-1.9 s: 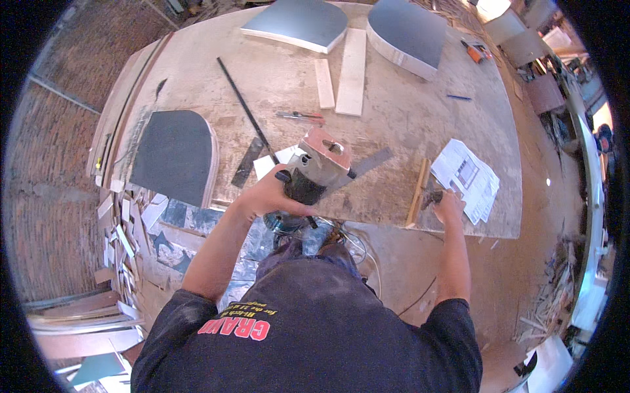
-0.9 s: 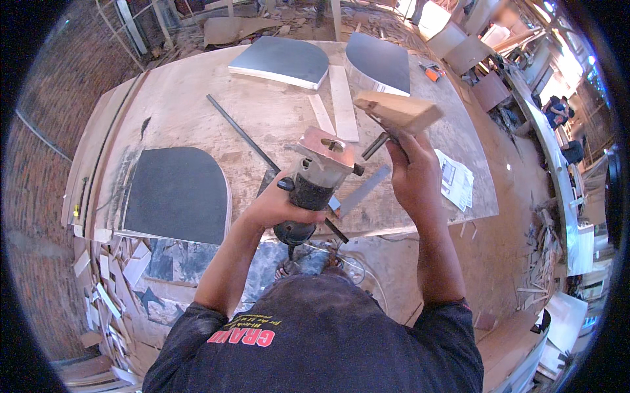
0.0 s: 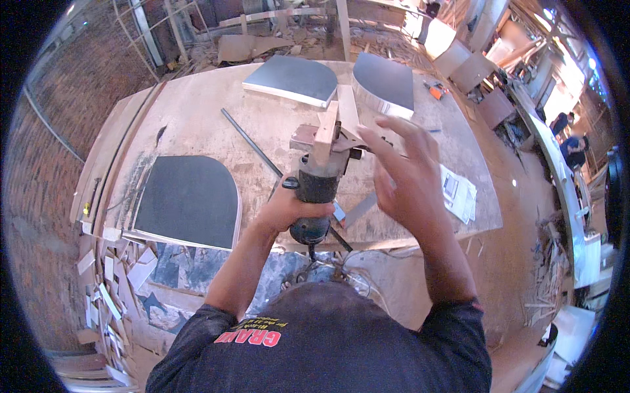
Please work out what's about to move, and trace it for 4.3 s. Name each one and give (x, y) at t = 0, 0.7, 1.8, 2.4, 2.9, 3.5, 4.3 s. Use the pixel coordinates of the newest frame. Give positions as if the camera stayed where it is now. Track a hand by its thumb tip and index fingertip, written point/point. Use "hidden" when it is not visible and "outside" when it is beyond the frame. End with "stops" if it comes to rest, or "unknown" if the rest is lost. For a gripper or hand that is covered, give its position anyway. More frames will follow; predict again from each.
handheld trim router: (318, 181) (333, 174) (329, 172) (339, 175) (343, 176) (339, 180) (333, 186)
router edge guide with wooden fence: (328, 135) (359, 127) (344, 122) (355, 132) (360, 137) (360, 139) (348, 142)
left hand: (334, 211)/(330, 187) (353, 206)/(345, 178) (348, 200)/(341, 176) (359, 200)/(351, 180) (363, 205)/(353, 183) (357, 206)/(347, 184) (354, 214)/(347, 193)
right hand: (390, 154)/(375, 130) (378, 152)/(375, 144) (368, 142)/(362, 142) (375, 150)/(370, 141) (383, 155)/(375, 149) (379, 156)/(372, 154) (372, 160)/(361, 157)

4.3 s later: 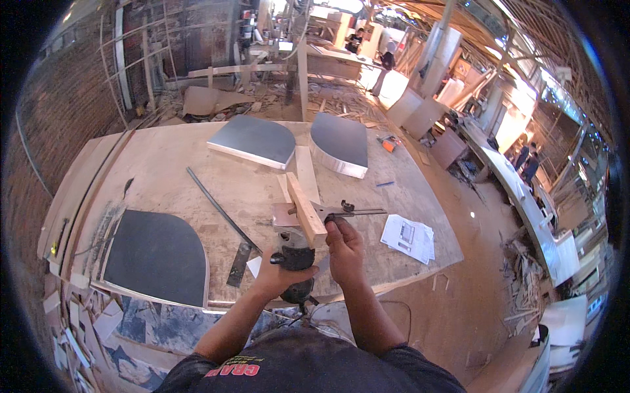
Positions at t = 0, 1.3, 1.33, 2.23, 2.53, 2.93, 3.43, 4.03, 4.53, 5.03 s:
handheld trim router: (295, 250) (310, 251) (308, 251) (314, 253) (317, 246) (310, 248) (310, 246) (302, 275) (319, 285) (325, 280)
router edge guide with wooden fence: (307, 210) (316, 206) (314, 206) (325, 210) (342, 214) (324, 209) (331, 215) (339, 262) (356, 272) (363, 262)
left hand: (317, 273)/(308, 255) (331, 270)/(321, 252) (331, 270)/(321, 252) (335, 272)/(323, 248) (335, 270)/(322, 240) (331, 270)/(320, 245) (329, 269)/(319, 246) (306, 295)/(297, 265) (315, 300)/(309, 275) (323, 298)/(316, 271)
right hand: (329, 225)/(319, 223) (339, 221)/(332, 215) (338, 221)/(331, 216) (343, 226)/(338, 215) (349, 236)/(345, 229) (346, 222)/(337, 219) (334, 234)/(337, 225) (361, 267)/(355, 255) (360, 275)/(361, 270) (377, 265)/(375, 262)

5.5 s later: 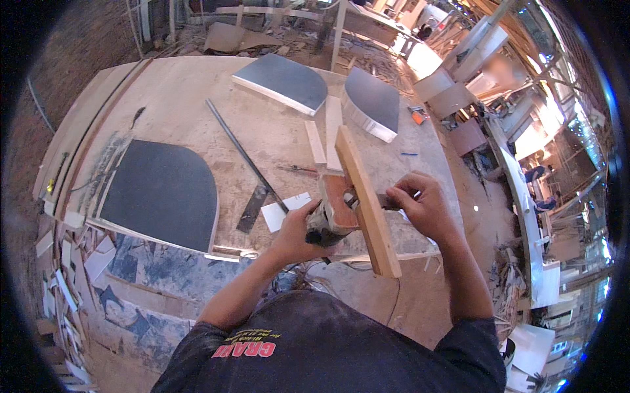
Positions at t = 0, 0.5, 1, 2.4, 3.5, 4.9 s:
handheld trim router: (331, 218) (331, 205) (332, 204) (329, 199) (343, 206) (347, 225)
router edge guide with wooden fence: (368, 200) (370, 171) (375, 171) (377, 164) (387, 180) (380, 203)
left hand: (336, 248)/(329, 206) (343, 241)/(341, 207) (344, 241)/(340, 208) (342, 233)/(335, 197) (360, 239)/(345, 194) (368, 244)/(362, 208)
right hand: (393, 193)/(397, 196) (389, 189)/(382, 181) (391, 189)/(386, 174) (395, 178)/(389, 166) (314, 247)/(334, 209) (321, 258)/(344, 220)

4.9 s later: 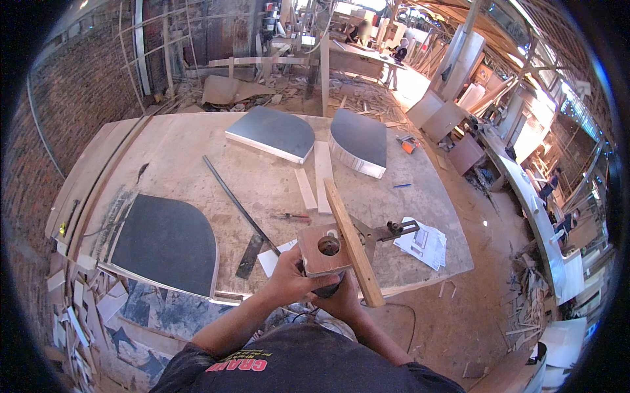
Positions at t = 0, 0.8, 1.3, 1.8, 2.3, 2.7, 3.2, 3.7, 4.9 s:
handheld trim router: (323, 265) (323, 265) (325, 261) (329, 243) (328, 242) (322, 236) (273, 260) (269, 275) (375, 237)
router edge guide with wooden fence: (353, 242) (356, 242) (358, 239) (364, 216) (363, 212) (357, 201) (287, 210) (263, 233) (364, 213)
left hand: (338, 281)/(332, 249) (336, 280)/(333, 256) (338, 276)/(331, 247) (341, 248)/(339, 231) (338, 244)/(334, 224) (321, 280)/(317, 235) (286, 299)/(292, 262) (282, 309)/(281, 282) (271, 361)/(264, 368)
right hand: (306, 297)/(325, 261) (302, 297)/(323, 260) (309, 295)/(326, 259) (308, 284)/(332, 247) (308, 280)/(331, 248) (300, 278)/(322, 240) (288, 305)/(274, 255) (264, 301)/(277, 266) (369, 254)/(380, 242)

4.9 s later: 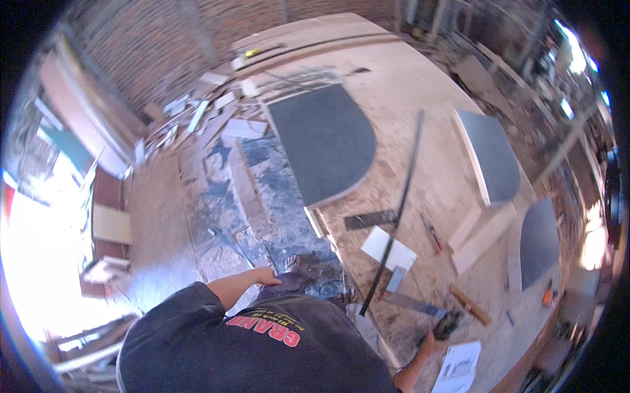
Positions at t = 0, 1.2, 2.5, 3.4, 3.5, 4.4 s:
handheld trim router: (450, 322) hidden (415, 270) stops
router edge guide with wooden fence: (471, 305) hidden (446, 249) stops
left hand: (281, 286)/(270, 282) (207, 248)/(208, 250) (271, 66)/(272, 56) (277, 68)/(275, 60) stops
right hand: (430, 327)/(447, 330) (296, 135)/(307, 128) (233, 135)/(235, 139) (179, 111)/(184, 114) (181, 111)/(186, 114) (188, 114)/(192, 117)

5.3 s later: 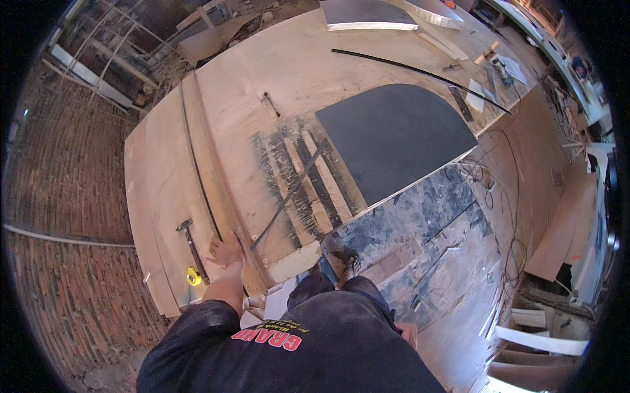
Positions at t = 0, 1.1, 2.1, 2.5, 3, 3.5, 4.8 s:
right hand: (404, 332)/(396, 328) (407, 331)/(397, 324) (405, 328)/(396, 325) (407, 330)/(397, 325) (407, 330)/(397, 325) (405, 329)/(396, 325) (379, 338)/(374, 332)

